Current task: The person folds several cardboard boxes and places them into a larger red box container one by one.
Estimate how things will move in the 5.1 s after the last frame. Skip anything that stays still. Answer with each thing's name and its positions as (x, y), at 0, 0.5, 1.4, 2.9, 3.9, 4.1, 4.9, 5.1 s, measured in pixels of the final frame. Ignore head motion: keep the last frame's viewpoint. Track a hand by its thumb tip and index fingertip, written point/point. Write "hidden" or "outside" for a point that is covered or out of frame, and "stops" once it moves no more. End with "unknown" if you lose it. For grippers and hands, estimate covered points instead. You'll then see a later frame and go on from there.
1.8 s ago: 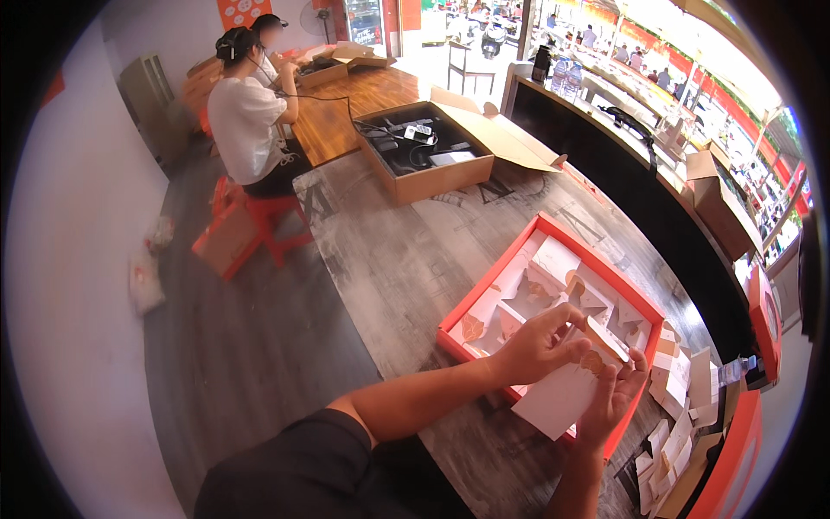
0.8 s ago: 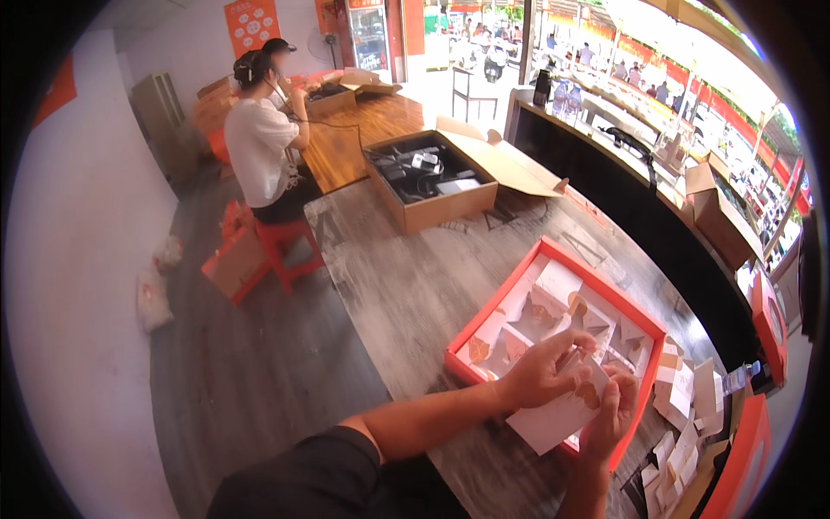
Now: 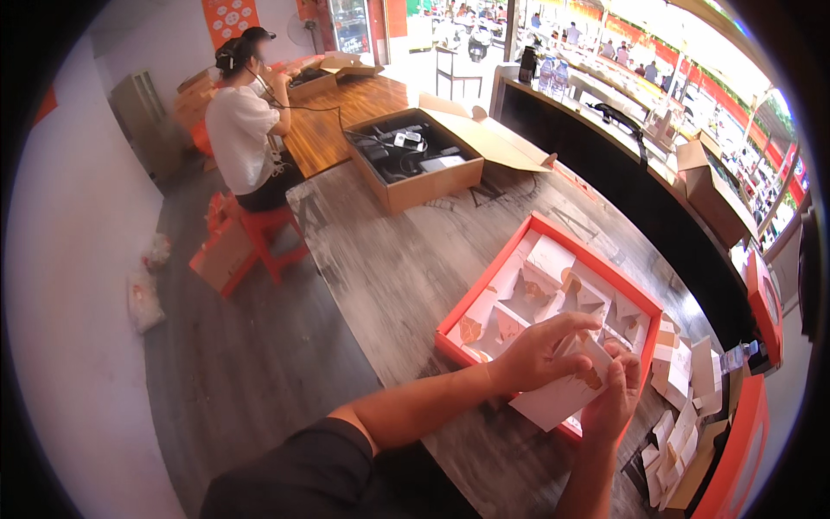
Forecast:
small white carton with gold print: (563, 385) (557, 382) (558, 389) (587, 339) (572, 356) (571, 358) (566, 370) (560, 369)
left hand: (588, 367)/(596, 323) (583, 353)/(596, 328) (575, 333)/(586, 340) (572, 330)/(571, 293) (571, 330)/(570, 322) (568, 325)/(565, 315) (573, 338)/(569, 324) (567, 328)/(565, 322)
right hand: (616, 365)/(616, 363) (611, 365)/(610, 362) (592, 374)/(603, 344) (609, 365)/(639, 334) (592, 364)/(599, 346) (590, 365)/(606, 345) (593, 365)/(597, 360) (588, 361)/(590, 357)

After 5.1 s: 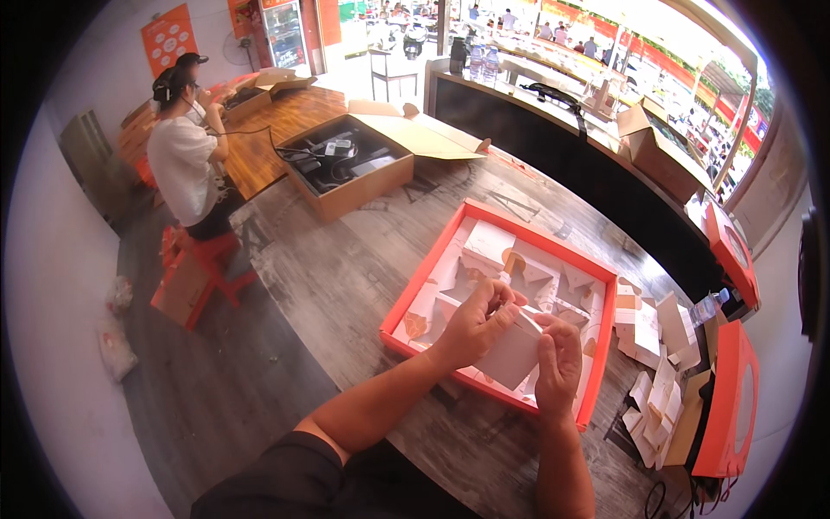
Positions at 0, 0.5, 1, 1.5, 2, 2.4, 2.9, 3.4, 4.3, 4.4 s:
small white carton with gold print: (514, 349) (512, 346) (525, 330) (511, 307) (523, 313) (510, 302) (472, 268) (475, 277) (470, 260) (470, 260)
left hand: (513, 307)/(511, 302) (510, 302)/(516, 301) (501, 369)/(518, 275) (470, 265)/(499, 280) (515, 350)/(533, 289) (496, 326)/(508, 283) (453, 285)/(471, 254) (457, 293)/(478, 267) (462, 315)/(482, 266) (453, 334)/(480, 286)
right hand: (542, 337)/(544, 333) (523, 347)/(543, 317) (549, 327)/(547, 307) (519, 343)/(551, 296) (532, 329)/(550, 304) (538, 329)/(557, 308) (463, 387)/(477, 366) (461, 390)/(469, 373) (459, 375)/(466, 370) (466, 373)/(474, 367)

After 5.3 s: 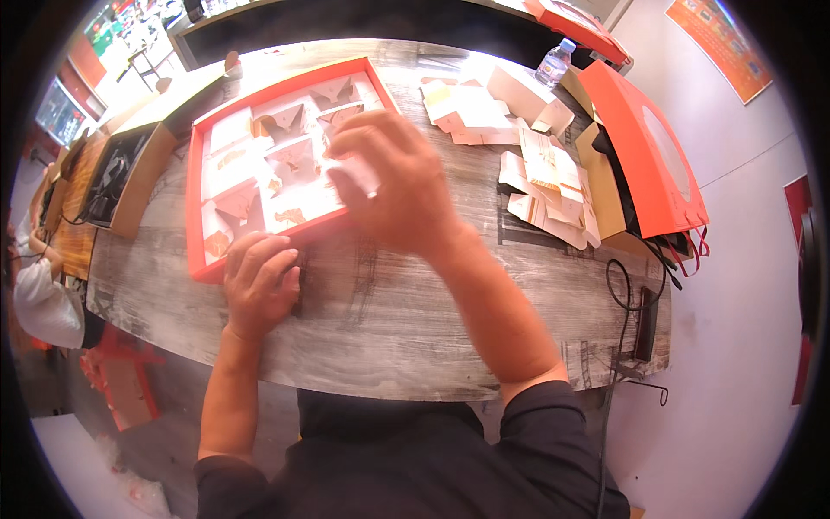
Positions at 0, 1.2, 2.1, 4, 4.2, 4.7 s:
small white carton with gold print: (554, 179) (535, 160) (540, 164) (366, 200) (354, 211) (341, 246)
red gift box tray with white dividers: (293, 158) (270, 144) stops
left hand: (290, 265)/(290, 250) (276, 263)/(272, 252) (299, 255)/(288, 237) (357, 231)/(331, 174) (341, 229)/(325, 179) (323, 218)/(317, 213)
right hand: (336, 174)/(341, 155) (510, 202)/(500, 154) (553, 142)/(544, 96) (390, 195)/(398, 145) (384, 204)/(387, 154) (364, 221)/(359, 196)

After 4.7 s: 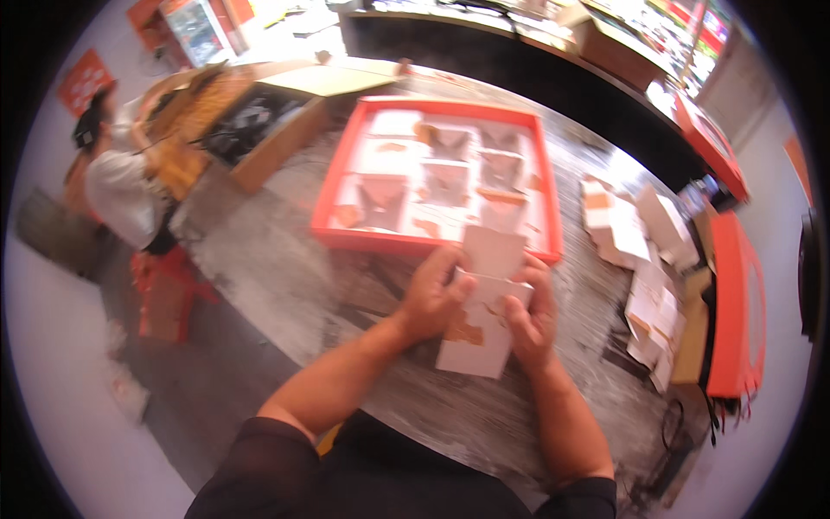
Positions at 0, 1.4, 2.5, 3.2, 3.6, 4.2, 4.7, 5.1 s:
small white carton with gold print: (482, 315) (469, 329) (505, 314) (525, 272) (520, 260) (501, 292) stops
left hand: (474, 281)/(468, 271) (473, 280)/(484, 265) (472, 287)/(490, 250) (495, 302)/(486, 247) (493, 289)/(482, 241) (490, 279)/(485, 269) (495, 278)/(485, 270) (492, 286)/(490, 258)
right hand: (509, 300)/(515, 277) (507, 295)/(510, 289) (526, 281)/(517, 264) (562, 282)/(538, 257) (542, 285)/(544, 251) (533, 300)/(529, 276) (535, 295)/(533, 287) (526, 295)/(538, 277)

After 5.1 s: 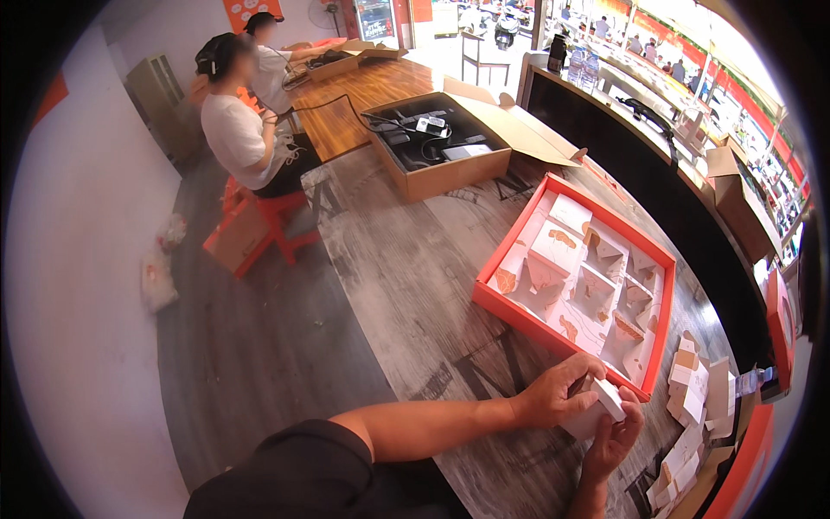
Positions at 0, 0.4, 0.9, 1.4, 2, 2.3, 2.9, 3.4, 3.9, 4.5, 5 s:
small white carton with gold print: (593, 409) (600, 406) (598, 405) (598, 404) (596, 405) (598, 412) (602, 406) (611, 403) (607, 402) (599, 402) (612, 399)
left hand: (588, 398)/(598, 375) (580, 406)/(592, 385) (577, 407)/(594, 386) (578, 410)/(589, 393) (577, 406)/(583, 393) (584, 407)/(595, 383) (570, 440)/(611, 358) (588, 436)/(619, 362) (574, 440)/(613, 353) (573, 433)/(596, 390) (585, 443)/(600, 384)
right hand: (606, 416)/(622, 405) (600, 423)/(617, 413) (608, 426)/(616, 415) (603, 426)/(612, 415) (595, 427)/(608, 417) (600, 426)/(616, 405) (634, 414)/(627, 387) (615, 427)/(617, 396) (636, 426)/(615, 392) (623, 423)/(608, 396) (610, 434)/(629, 391)

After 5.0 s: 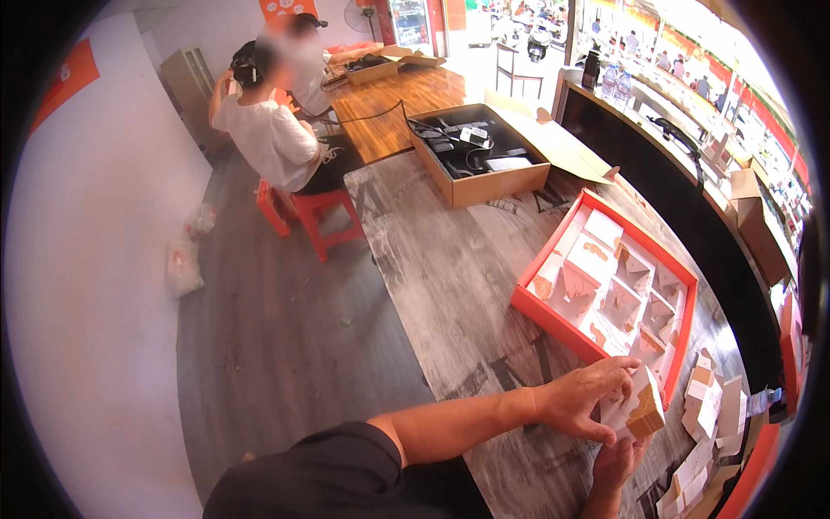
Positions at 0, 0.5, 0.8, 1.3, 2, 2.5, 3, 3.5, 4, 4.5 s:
small white carton with gold print: (634, 406) (636, 406) (634, 407) (629, 359) (587, 287) (559, 286) (579, 295) (577, 300) stops
left hand: (608, 446)/(625, 389) (610, 437)/(624, 385) (608, 434)/(625, 384) (614, 393)/(619, 337) (562, 295)/(582, 263) (548, 307)/(568, 274) (560, 314)/(578, 287) (575, 342)/(591, 282) (550, 340)/(583, 300) (545, 341)/(577, 315)
right hand: (629, 441)/(649, 403) (609, 435)/(629, 416) (609, 436)/(625, 416) (600, 419)/(633, 391) (597, 414)/(635, 378) (593, 411)/(630, 377) (599, 417)/(635, 383) (600, 417)/(634, 384) (594, 414)/(629, 383) (600, 416)/(624, 396)

